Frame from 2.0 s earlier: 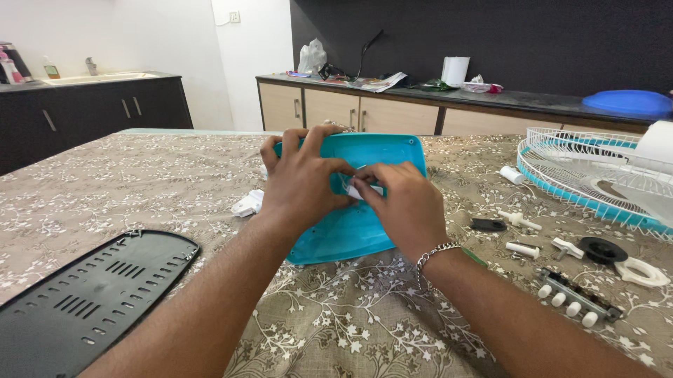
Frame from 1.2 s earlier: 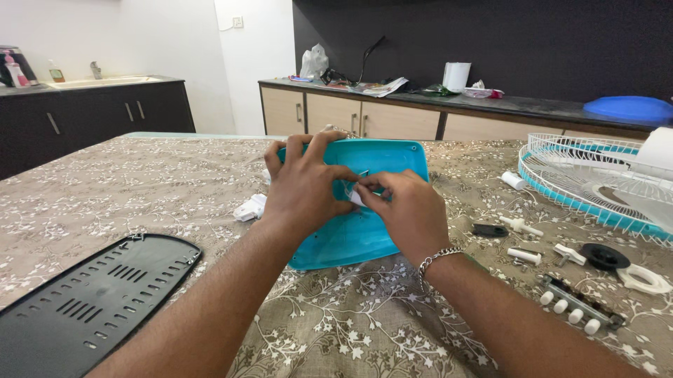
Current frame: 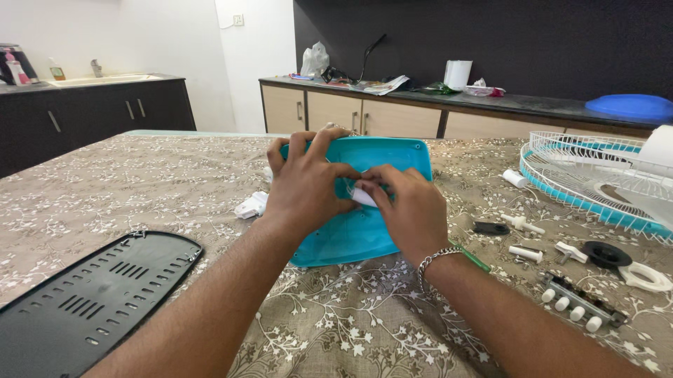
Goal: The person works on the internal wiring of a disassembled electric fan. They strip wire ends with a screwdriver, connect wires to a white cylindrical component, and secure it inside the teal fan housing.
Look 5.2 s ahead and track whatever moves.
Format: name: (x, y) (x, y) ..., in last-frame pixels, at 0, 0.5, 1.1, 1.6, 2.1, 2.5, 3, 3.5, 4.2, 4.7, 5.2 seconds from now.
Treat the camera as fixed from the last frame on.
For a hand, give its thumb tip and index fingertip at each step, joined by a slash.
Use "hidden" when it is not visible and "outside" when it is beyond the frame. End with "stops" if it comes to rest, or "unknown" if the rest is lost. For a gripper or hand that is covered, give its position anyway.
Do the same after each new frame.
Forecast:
green screwdriver: (472, 258) (472, 258) (472, 258) (472, 258) (472, 258) (472, 258) (472, 258) (461, 244) (430, 157) (379, 202) (384, 200)
right hand: (362, 185)/(368, 179) (360, 191)/(369, 184) (359, 187)/(371, 186) (360, 188)/(372, 189) (360, 188)/(371, 190) (360, 189)/(369, 186) (408, 147)/(425, 172) (467, 255)/(477, 252) (408, 164)/(423, 149) (371, 209)/(380, 193) (372, 207)/(382, 188)

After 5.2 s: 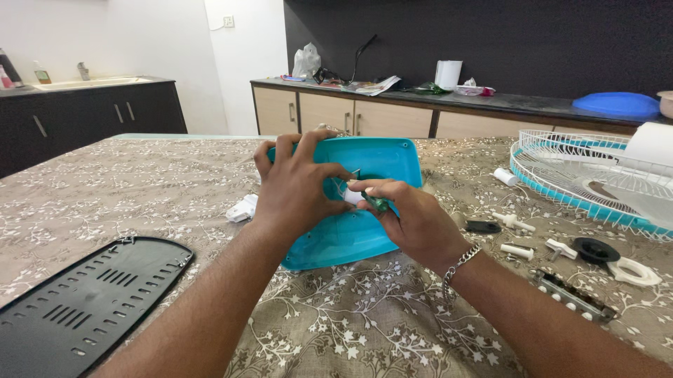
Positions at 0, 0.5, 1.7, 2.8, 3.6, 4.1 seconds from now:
right hand: (365, 208)/(374, 189) (361, 211)/(367, 193) (365, 201)/(357, 183) (361, 205)/(341, 186) (352, 211)/(340, 180) (354, 205)/(340, 179)

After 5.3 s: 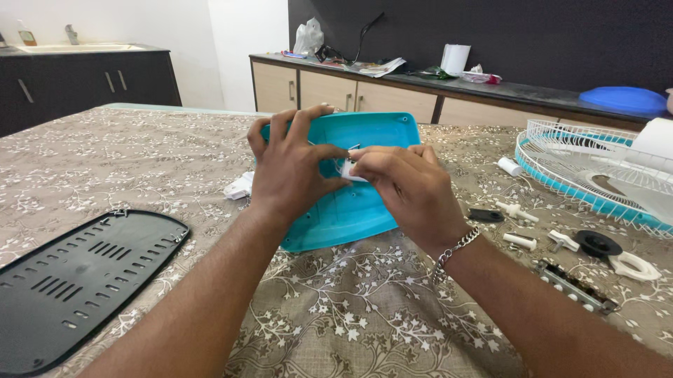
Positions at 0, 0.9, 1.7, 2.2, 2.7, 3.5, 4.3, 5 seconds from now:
white cylindrical capacitor with wires: (352, 172) (345, 170) (357, 175) (351, 174) (350, 173) (352, 174) (380, 175) (380, 175)
green screwdriver: hidden hidden (384, 167) (381, 178) (381, 177) hidden (429, 127) (442, 170)
left hand: (344, 190)/(342, 162) (346, 189)/(342, 161) (345, 196)/(344, 163) (344, 191)/(343, 163) (344, 190)/(343, 162) (341, 190)/(343, 162) (353, 187)/(351, 130) (286, 203)/(287, 193)
right hand: (364, 175)/(363, 169) (353, 181)/(354, 164) (369, 175)/(376, 159) (361, 186)/(370, 171) (361, 185)/(370, 171) (369, 186)/(366, 177) (404, 129)/(415, 120) (408, 174)/(416, 171)

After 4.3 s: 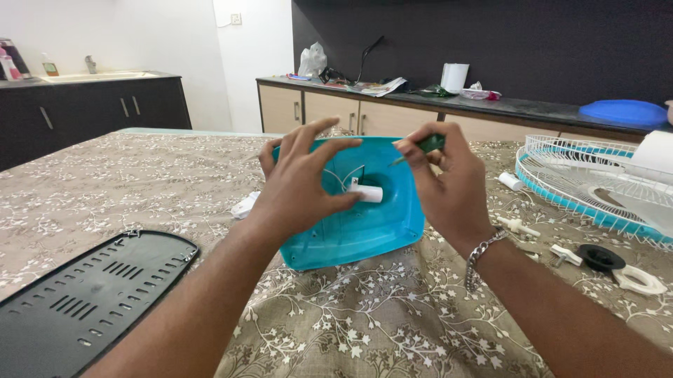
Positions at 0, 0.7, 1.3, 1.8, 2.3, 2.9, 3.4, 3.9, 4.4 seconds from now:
teal fan base housing: (349, 202) (356, 202) (357, 198) (357, 198) (357, 198) (354, 197) (358, 203) (365, 202) (364, 201)
green screwdriver: (423, 147) (443, 182) (510, 198) (474, 260) stops
black switch block with white buttons: (573, 295) (573, 295) (573, 295) (573, 295) (571, 302) (540, 201) (356, 195) (323, 203) (320, 198)
left hand: (356, 201)/(354, 146) (292, 216)/(293, 206) outside unknown
right hand: (403, 146)/(414, 137) (410, 187)/(418, 184) (488, 198)/(484, 210) (471, 227)/(481, 221) (540, 289)/(565, 286) (542, 176)/(524, 203) (362, 188)/(350, 194) (319, 214)/(336, 200) (322, 208)/(340, 195)

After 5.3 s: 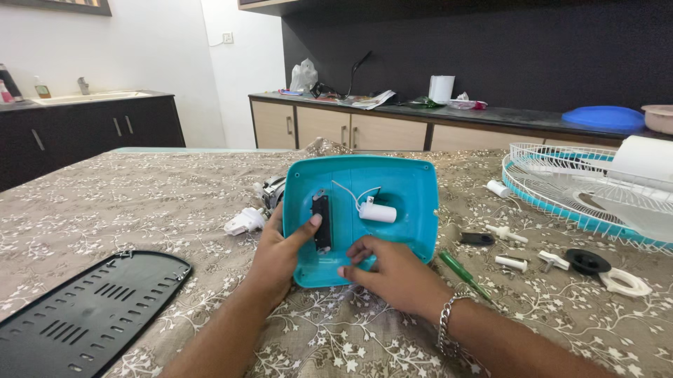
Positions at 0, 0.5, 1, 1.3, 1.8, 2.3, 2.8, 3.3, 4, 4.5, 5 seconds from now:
left hand: (317, 219)/(312, 197) (320, 218)/(318, 207) (317, 220)/(313, 206) (316, 220)/(315, 209) (318, 221)/(316, 209) (322, 226)/(314, 204) (323, 225)/(310, 201) (323, 225)/(310, 197) (324, 226)/(310, 203) (323, 225)/(307, 202) (277, 203)/(248, 191)
right hand: (342, 272)/(353, 259) (330, 263)/(345, 247) (315, 250)/(331, 257) (318, 254)/(335, 259) (320, 257)/(334, 259) (331, 243)/(345, 248) (350, 233)/(365, 242) (401, 194)/(445, 183) (429, 182)/(431, 197) (490, 218)/(497, 230) (378, 258)/(393, 267)

